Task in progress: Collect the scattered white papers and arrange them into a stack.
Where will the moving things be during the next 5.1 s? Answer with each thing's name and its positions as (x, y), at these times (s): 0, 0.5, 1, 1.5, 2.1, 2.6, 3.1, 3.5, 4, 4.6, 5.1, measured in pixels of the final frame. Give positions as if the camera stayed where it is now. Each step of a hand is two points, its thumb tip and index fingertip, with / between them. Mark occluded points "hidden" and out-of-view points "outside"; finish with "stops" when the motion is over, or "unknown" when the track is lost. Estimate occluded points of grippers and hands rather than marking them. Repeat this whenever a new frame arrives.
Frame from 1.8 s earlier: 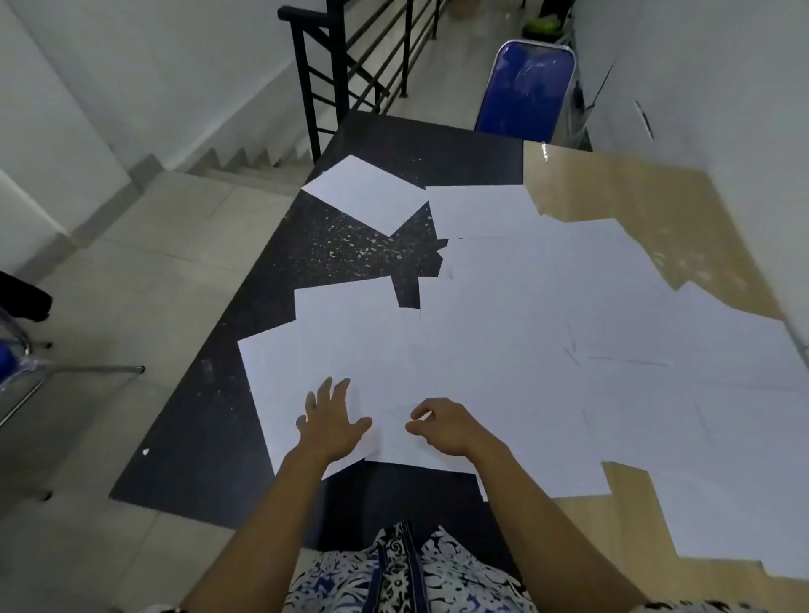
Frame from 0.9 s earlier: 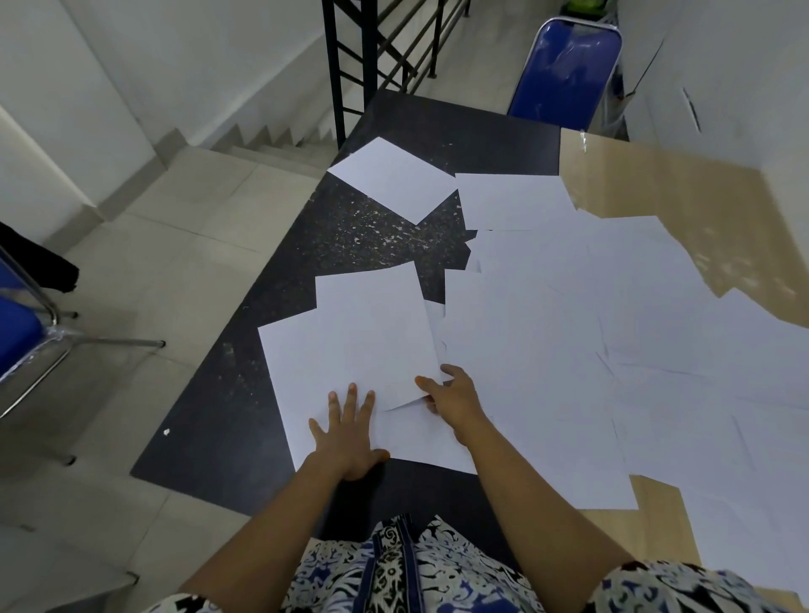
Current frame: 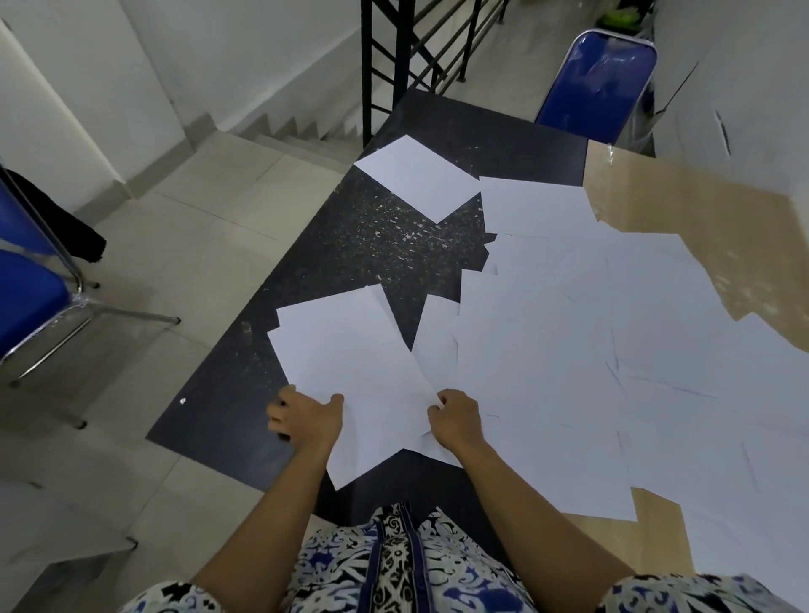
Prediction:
stack of white papers: (354, 373) (357, 382) (392, 352) (464, 382) (536, 353) (536, 365) (536, 399) (539, 420) (594, 341) (594, 376) (570, 414)
left hand: (339, 399)/(292, 393) (329, 399)/(300, 401) (363, 377)/(346, 365) (439, 379)/(425, 363) (500, 350)/(484, 338) (510, 375)/(478, 359) (490, 405)/(461, 392) (487, 422)/(468, 402) (529, 360)/(534, 348) (547, 375)/(534, 355) (522, 398)/(518, 379)
right hand: (438, 409)/(433, 414) (426, 419)/(425, 420) (464, 407)/(459, 397) (518, 430)/(514, 417) (583, 407)/(579, 400) (583, 419)/(586, 406) (577, 436)/(597, 423) (582, 448)/(588, 445) (631, 403)/(629, 401) (637, 407)/(638, 390) (626, 422)/(629, 411)

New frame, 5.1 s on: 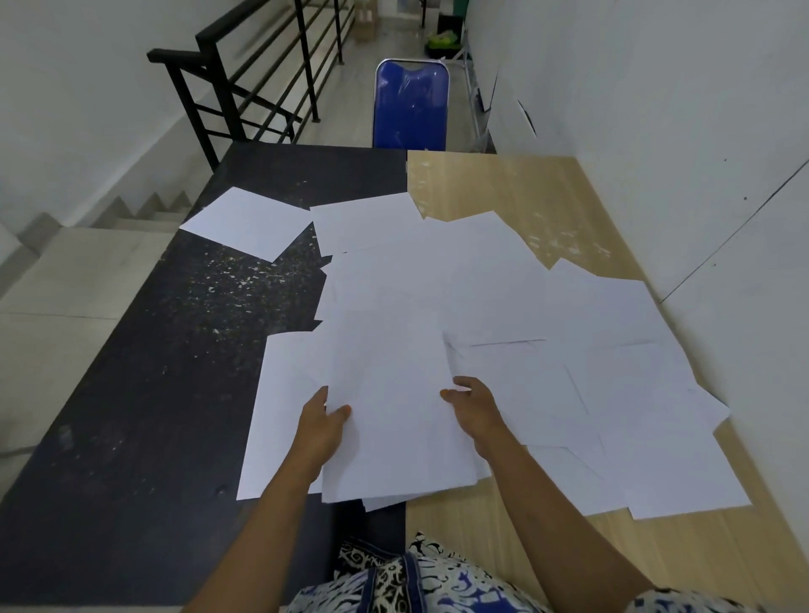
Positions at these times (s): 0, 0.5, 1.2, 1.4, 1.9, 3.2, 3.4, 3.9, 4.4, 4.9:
stack of white papers: (392, 402) (405, 365) (400, 367) (399, 368) (407, 378) (404, 399) (412, 402) (412, 400) (446, 391) (488, 332)
white paper sheet: (487, 284) (487, 284) (489, 282) (488, 288) (424, 336) hidden hidden hidden hidden hidden
left hand: (344, 404)/(343, 386) (365, 368)/(360, 359) (375, 372)/(371, 377) (373, 370)/(369, 378) (393, 379)/(375, 374) (352, 421)/(355, 408) (359, 424)/(366, 413) (373, 414)/(371, 400) (387, 389)/(380, 383) (422, 329)/(423, 324)
right hand: (443, 391)/(450, 380) (457, 381)/(458, 373) (454, 357)/(465, 337) (465, 353)/(469, 338) (417, 425)/(412, 404) (467, 405)/(463, 397) (473, 408)/(475, 401) (459, 396)/(471, 395) (482, 412)/(485, 400) (509, 362)/(516, 351)

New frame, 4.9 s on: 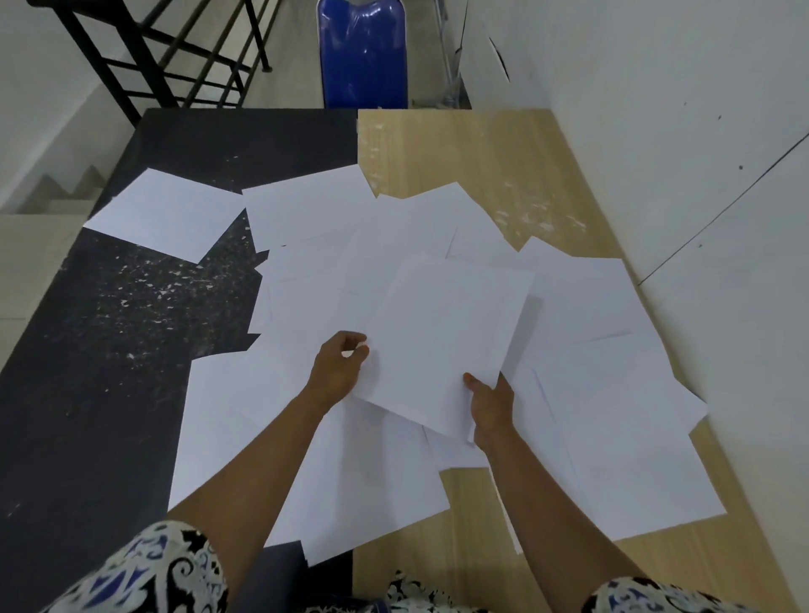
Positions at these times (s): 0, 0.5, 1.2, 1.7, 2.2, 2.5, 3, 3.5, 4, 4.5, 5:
stack of white papers: (442, 344) (437, 306) (432, 310) (423, 326) (401, 370) (391, 390) (349, 438) (323, 448) (301, 442) (290, 438) (341, 427)
white paper sheet: (394, 259) (391, 247) (381, 258) (366, 278) (332, 340) (329, 329) hidden hidden hidden hidden hidden
white paper sheet: hidden hidden hidden hidden hidden hidden (405, 372) (405, 372) (405, 372) (390, 368) (439, 345)
left hand: (364, 346)/(366, 339) (367, 285)/(336, 265) (342, 279)/(338, 280) (352, 329)/(352, 317) (331, 392)/(335, 387) (305, 400)/(314, 401) (279, 443)/(277, 446) (287, 487)/(280, 467) (261, 489)/(251, 473) (256, 487)/(247, 473) (303, 467)/(296, 454)
right hand: (466, 377)/(476, 361) (463, 334)/(472, 322) (461, 336)/(470, 326) (457, 348)/(461, 338) (445, 387)/(446, 372) (438, 410)/(442, 395) (392, 446)/(393, 430) (367, 448)/(367, 438) (391, 403)/(416, 363) (387, 407)/(430, 375) (435, 387)/(495, 347)

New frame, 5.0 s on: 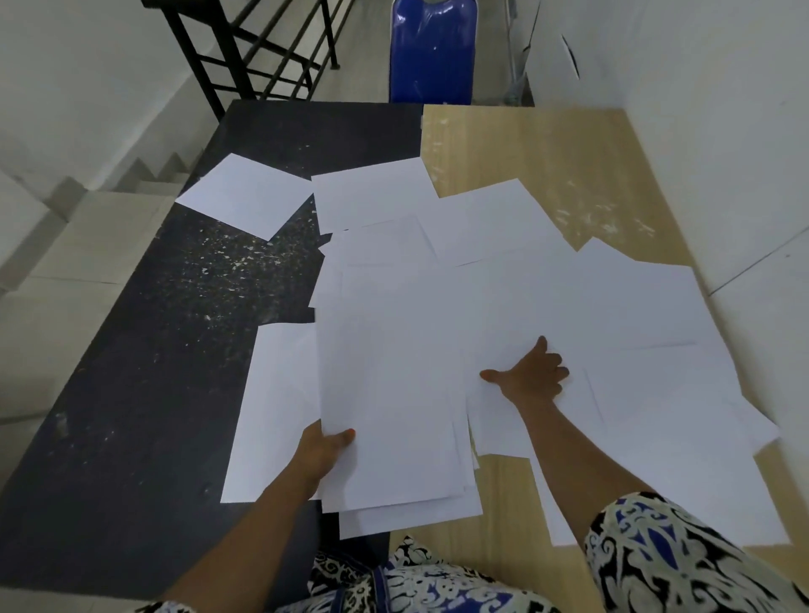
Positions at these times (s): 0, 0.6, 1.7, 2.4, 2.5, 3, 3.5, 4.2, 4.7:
stack of white papers: (389, 402) (391, 401) (410, 381) (409, 382) (409, 381) (400, 385) (388, 399) (390, 413) (394, 367)
white paper sheet: (499, 326) (499, 328) (512, 319) (496, 324) (495, 324) (480, 301) (383, 389) hidden hidden
left hand: (353, 433)/(346, 421) (355, 437)/(346, 425) (364, 410)/(359, 400) (365, 410)/(357, 400) (364, 411)/(357, 401) (364, 414)/(358, 404) (316, 379)/(344, 397) (339, 455)/(345, 427) (338, 400)/(338, 379)
right hand: (482, 375)/(547, 343) (485, 375)/(550, 348) (491, 354)/(546, 333) (482, 352)/(531, 338) (485, 352)/(528, 343) (534, 317)/(535, 306) (438, 453)/(413, 427) (433, 416)/(468, 395) (432, 375)/(438, 366)

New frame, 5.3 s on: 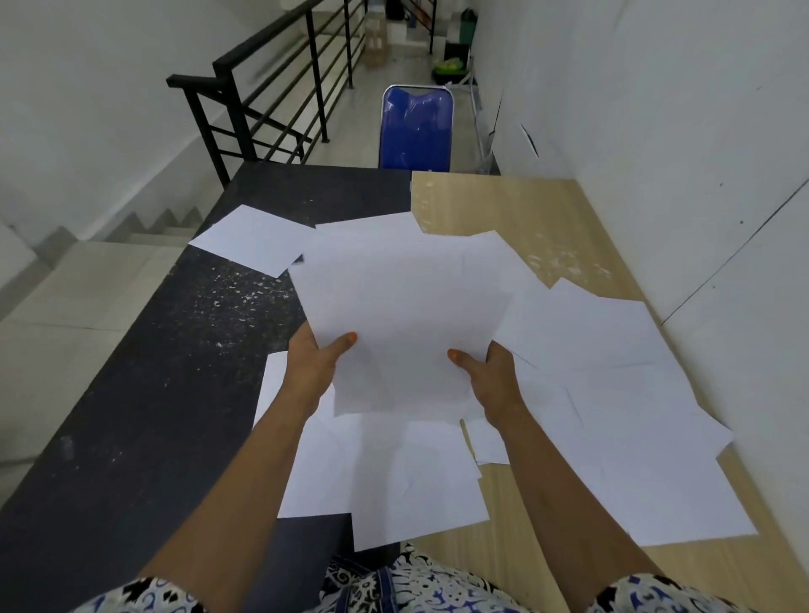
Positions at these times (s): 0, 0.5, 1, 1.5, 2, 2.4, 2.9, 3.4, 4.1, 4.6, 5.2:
stack of white papers: (402, 329) (409, 334) (409, 349) (411, 345) (390, 335) (374, 334) (366, 317) (366, 318) (367, 319) (366, 314) (366, 311)
white paper sheet: (254, 240) (254, 240) (254, 240) (254, 240) (254, 240) (254, 240) (254, 240) (256, 239) (257, 270) (262, 286) (349, 302)
left hand: (354, 335)/(342, 314) (358, 335)/(340, 311) (359, 337)/(358, 321) (371, 343)/(355, 321) (343, 332)/(337, 319) (323, 318)/(330, 318) (311, 292)/(312, 284) (308, 275)/(275, 259) (297, 287)/(275, 285) (297, 283)/(288, 289) (355, 321)/(348, 339)
right hand: (449, 352)/(456, 335) (451, 349)/(463, 329) (456, 336)/(463, 324) (448, 354)/(461, 332) (428, 344)/(429, 332) (409, 346)/(411, 333) (394, 317)/(394, 309) (397, 317)/(394, 314) (396, 318)/(396, 314) (396, 317)/(395, 313) (410, 285)/(396, 305)

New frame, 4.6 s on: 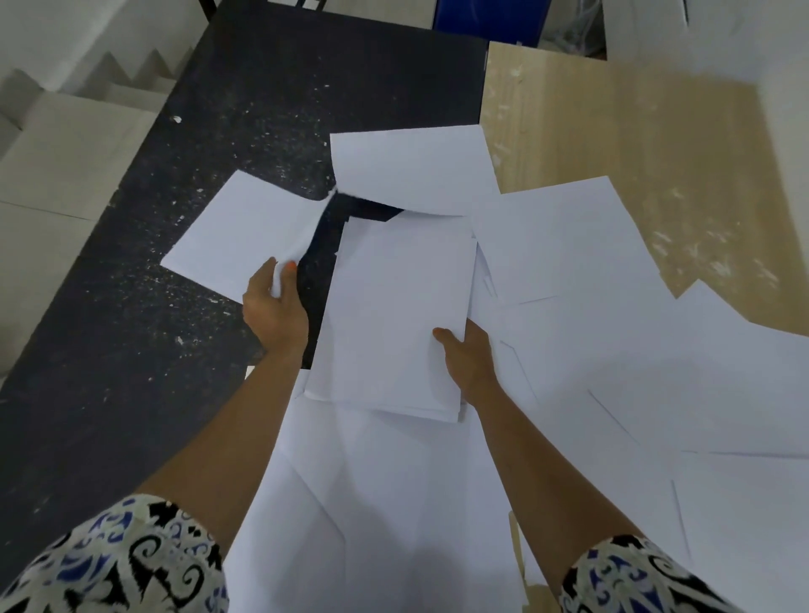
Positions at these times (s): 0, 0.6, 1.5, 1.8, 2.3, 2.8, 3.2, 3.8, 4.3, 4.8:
stack of white papers: (394, 316) (395, 315) (405, 328) (408, 328) (402, 318) (394, 322) (396, 321) (395, 318) (396, 315) (404, 317)
white paper sheet: (245, 240) (372, 290) hidden hidden hidden hidden hidden hidden hidden hidden
white paper sheet: (562, 243) (562, 243) (567, 241) (566, 235) (538, 208) (434, 243) (412, 266) (401, 273) (385, 294) hidden
left hand: (290, 265)/(278, 264) (376, 354)/(364, 363) (516, 288)/(506, 216) (511, 264)/(505, 234) (471, 210)/(463, 195) (363, 276)/(356, 280) (392, 337)/(387, 308) (398, 352)/(397, 318) (437, 338)/(429, 320) (462, 229)/(446, 194)
right hand: (438, 329)/(436, 318) (469, 287)/(441, 304) (434, 325)/(441, 319) (435, 325)/(441, 319) (434, 329)/(438, 323) (451, 313)/(448, 321) (452, 305)/(449, 320) (454, 298)/(447, 317) (429, 332)/(431, 324) (433, 332)/(436, 322)

